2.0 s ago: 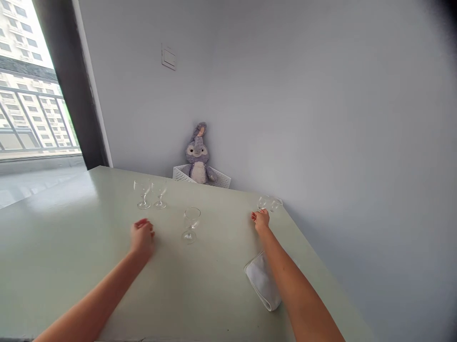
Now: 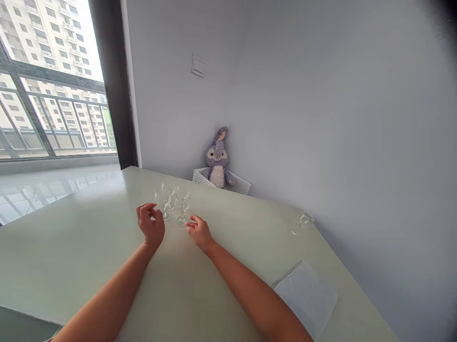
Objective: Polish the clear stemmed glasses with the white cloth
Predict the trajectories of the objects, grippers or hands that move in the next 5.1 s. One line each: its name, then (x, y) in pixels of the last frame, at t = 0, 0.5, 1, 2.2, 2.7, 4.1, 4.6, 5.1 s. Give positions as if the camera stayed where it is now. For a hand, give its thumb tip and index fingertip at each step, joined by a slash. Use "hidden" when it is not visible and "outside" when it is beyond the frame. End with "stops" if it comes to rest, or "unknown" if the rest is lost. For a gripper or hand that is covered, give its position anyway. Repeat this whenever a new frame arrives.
white cloth: (308, 296) (308, 296) (308, 296) (308, 296) (308, 296) (254, 205) (315, 229) (281, 232)
clear stemmed glass: (302, 223) (302, 223) hidden (191, 230) (168, 213) stops
left hand: (162, 213)/(158, 208) (195, 224)/(197, 214) (190, 218)/(190, 210) (235, 339)/(226, 321) (235, 325)/(224, 313) (237, 291)/(230, 297) (236, 287)/(232, 295) (237, 281)/(235, 287)
right hand: (189, 230)/(189, 216) (285, 232)/(288, 230) unknown

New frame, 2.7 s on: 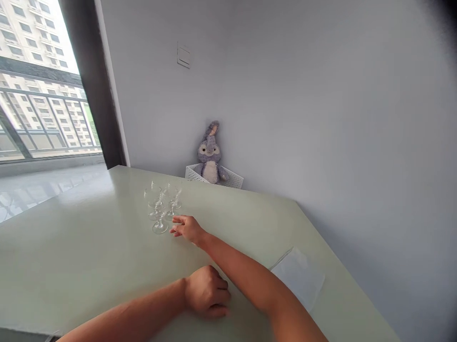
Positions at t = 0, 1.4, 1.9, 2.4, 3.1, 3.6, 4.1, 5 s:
white cloth: (300, 277) (237, 202) (301, 220) (262, 225) (295, 303) (304, 265) (257, 252) (263, 236)
clear stemmed glass: (159, 215) (159, 215) (159, 215) (159, 215) (159, 215) (159, 215) (158, 213) (188, 221)
left hand: (230, 316)/(220, 305) (232, 284)/(225, 289) (231, 280)/(227, 287) (231, 274)/(229, 279) (218, 242)/(217, 249) (192, 229)/(192, 230) (147, 221)/(150, 220) (183, 221)/(185, 220)
right hand: (173, 228)/(171, 219) (226, 205)/(228, 198) (288, 216)/(293, 213) (249, 224)/(252, 216) (280, 316)/(273, 283) (290, 258)/(291, 248) (245, 248)/(245, 232) (277, 230)/(259, 227)

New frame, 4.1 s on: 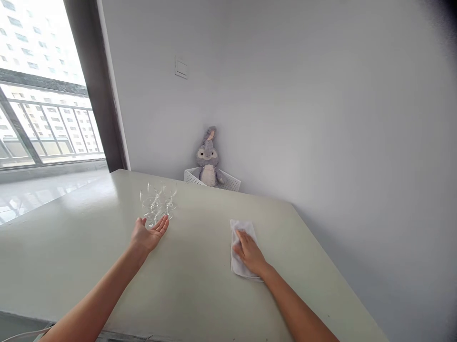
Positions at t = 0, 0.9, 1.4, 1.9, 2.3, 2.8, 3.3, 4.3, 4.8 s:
white cloth: (243, 249) (247, 234) (273, 243) (254, 247) (234, 253) (239, 254) (240, 258) (242, 255) (238, 256)
clear stemmed glass: (152, 213) (180, 220) (223, 217) (229, 222) (233, 226) (237, 227) stops
left hand: (141, 219)/(145, 219) (174, 219)/(177, 218) (218, 211)/(220, 211) (224, 219)/(226, 217) (235, 228)/(237, 223) (235, 227)/(238, 221) (236, 230)/(239, 221) (235, 235)/(238, 224) (231, 229)/(234, 222)
right hand: (235, 247)/(237, 232) (265, 229)/(249, 226) (268, 232)/(262, 235) unknown

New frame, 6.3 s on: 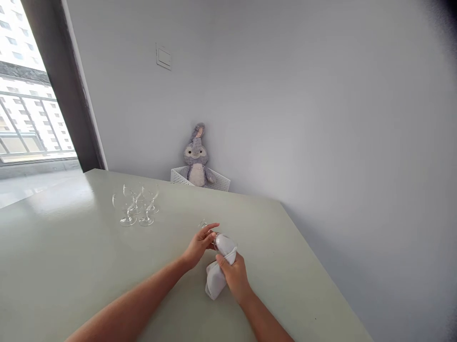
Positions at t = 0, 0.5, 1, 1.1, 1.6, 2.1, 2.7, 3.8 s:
white cloth: (219, 268) (221, 270) (220, 271) (218, 267) (228, 268) (246, 253) (232, 247) (222, 263)
clear stemmed glass: (218, 239) (221, 240) (220, 240) (218, 241) (225, 243) (230, 251) (226, 246) (218, 231)
left hand: (216, 233)/(220, 227) (218, 236)/(222, 228) (216, 234)/(221, 225) (215, 231)/(220, 225) (219, 245)/(224, 235) (225, 256)/(219, 264) (217, 251)/(221, 257) (228, 237)/(222, 224)
right hand: (220, 254)/(218, 249) (225, 249)/(221, 247) (224, 250)/(219, 247) (217, 258)/(216, 255) (233, 245)/(228, 245) (259, 261)/(248, 255) (234, 234)/(232, 237) (224, 246)/(218, 252)

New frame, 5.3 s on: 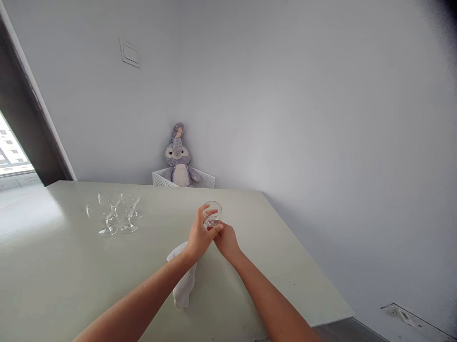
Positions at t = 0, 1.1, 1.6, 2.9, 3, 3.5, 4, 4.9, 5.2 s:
white cloth: (183, 278) (183, 278) (183, 278) (197, 244) (198, 241) (204, 248) (203, 246) (204, 239) (201, 246)
clear stemmed glass: (126, 216) (126, 216) (125, 218) (186, 219) (186, 220) (200, 225) (200, 225) stops
clear stemmed glass: (212, 216) (250, 204) stops
left hand: (220, 226)/(209, 206) (153, 230)/(153, 230) (116, 220)/(124, 221) (188, 217)/(189, 217) (191, 220)/(192, 219) (199, 227)/(202, 216) stops
right hand: (212, 230)/(210, 232) (253, 219)/(255, 216) (206, 241)/(202, 240) unknown

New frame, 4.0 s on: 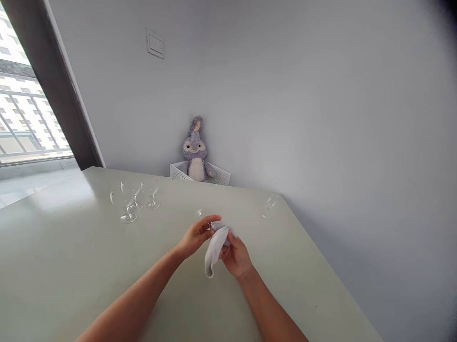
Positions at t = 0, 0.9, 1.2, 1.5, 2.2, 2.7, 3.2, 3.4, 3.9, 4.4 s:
white cloth: (216, 247) (218, 240) (214, 247) (221, 234) (233, 231) (220, 223) (228, 233) (219, 238) (227, 232) (206, 261)
clear stemmed glass: (215, 225) (211, 230) (213, 228) (214, 228) (222, 232) (217, 230) (227, 229) (225, 227) (209, 227) (196, 220)
left hand: (214, 229)/(218, 216) (211, 225)/(216, 216) (212, 226)/(216, 218) (211, 225)/(213, 216) (212, 237)/(208, 244) (216, 240)/(212, 244) (216, 238)/(218, 227) (214, 240)/(220, 222) (212, 221)/(207, 214) (208, 222)/(193, 208)
right hand: (228, 230)/(218, 239) (211, 248)/(213, 243) (224, 233)/(216, 239) (215, 242)/(216, 239) (241, 234)/(235, 235) (219, 239)/(216, 227) (240, 225)/(229, 223) (221, 232)/(216, 227) (228, 228)/(226, 234) (210, 244)/(209, 248)

